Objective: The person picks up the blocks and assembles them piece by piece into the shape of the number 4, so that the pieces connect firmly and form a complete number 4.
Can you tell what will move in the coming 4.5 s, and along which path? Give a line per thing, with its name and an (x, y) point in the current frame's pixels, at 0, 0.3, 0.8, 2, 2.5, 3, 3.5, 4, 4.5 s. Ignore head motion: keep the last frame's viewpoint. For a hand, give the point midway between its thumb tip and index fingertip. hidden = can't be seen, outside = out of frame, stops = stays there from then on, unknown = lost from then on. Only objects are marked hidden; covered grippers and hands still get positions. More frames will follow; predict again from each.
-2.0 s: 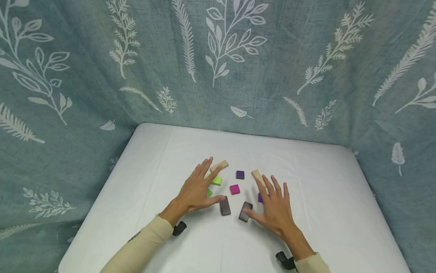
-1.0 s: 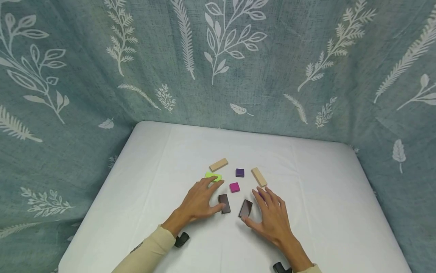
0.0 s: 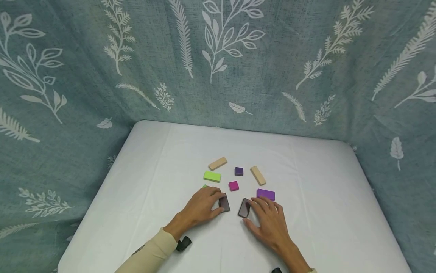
dark brown rectangular block: (224, 202) (224, 202) (224, 202) (228, 200) (231, 199) (232, 199) (234, 200) stops
dark brown rectangular block: (245, 208) (245, 208) (244, 208) (241, 215) (239, 218) (238, 220) (234, 222) stops
left hand: (229, 199) (229, 199) (229, 198) (233, 196) (235, 195) (237, 195) (239, 195) (241, 197) (241, 199)
right hand: (250, 207) (250, 208) (249, 209) (246, 216) (244, 219) (243, 221) (240, 223) stops

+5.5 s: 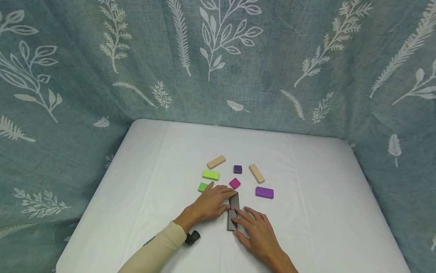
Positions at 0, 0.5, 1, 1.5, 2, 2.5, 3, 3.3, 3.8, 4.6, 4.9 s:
right hand: (237, 222) (238, 223) (239, 223) (238, 222) (239, 222) (238, 221) (238, 221) (238, 221) (239, 222) (249, 193) (247, 186)

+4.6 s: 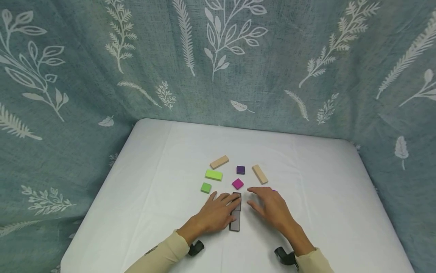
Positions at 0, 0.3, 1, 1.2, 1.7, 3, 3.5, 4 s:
right hand: (252, 194) (250, 187) (246, 182) (245, 181) (243, 181) (241, 183) stops

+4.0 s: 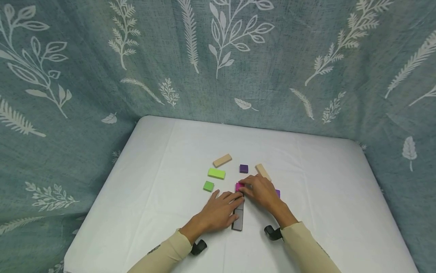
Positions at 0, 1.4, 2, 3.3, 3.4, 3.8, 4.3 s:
purple rectangular block: (277, 193) (277, 193) (272, 193) (269, 192) (268, 191) (262, 190) (259, 190)
right hand: (243, 184) (273, 190) (273, 191) (270, 190) (269, 189) (265, 189) (261, 188)

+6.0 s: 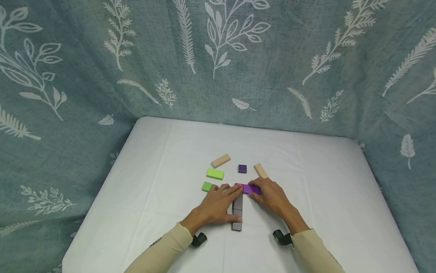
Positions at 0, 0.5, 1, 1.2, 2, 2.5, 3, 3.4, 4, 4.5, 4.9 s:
right hand: (253, 188) (254, 188) (254, 188) (253, 188) (253, 188) (253, 188) (253, 188) (253, 185) (262, 174) (266, 171) (265, 171)

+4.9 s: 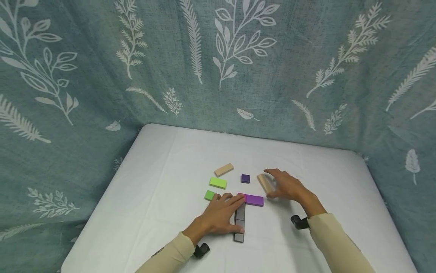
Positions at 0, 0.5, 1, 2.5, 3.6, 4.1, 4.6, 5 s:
plain wooden rectangular block: (265, 184) (265, 184) (264, 183) (250, 182) (243, 183) stops
small dark purple square block: (245, 179) (245, 179) (245, 179) (242, 178) (235, 178) stops
right hand: (269, 181) (266, 181) (266, 182) (251, 179) (244, 181) stops

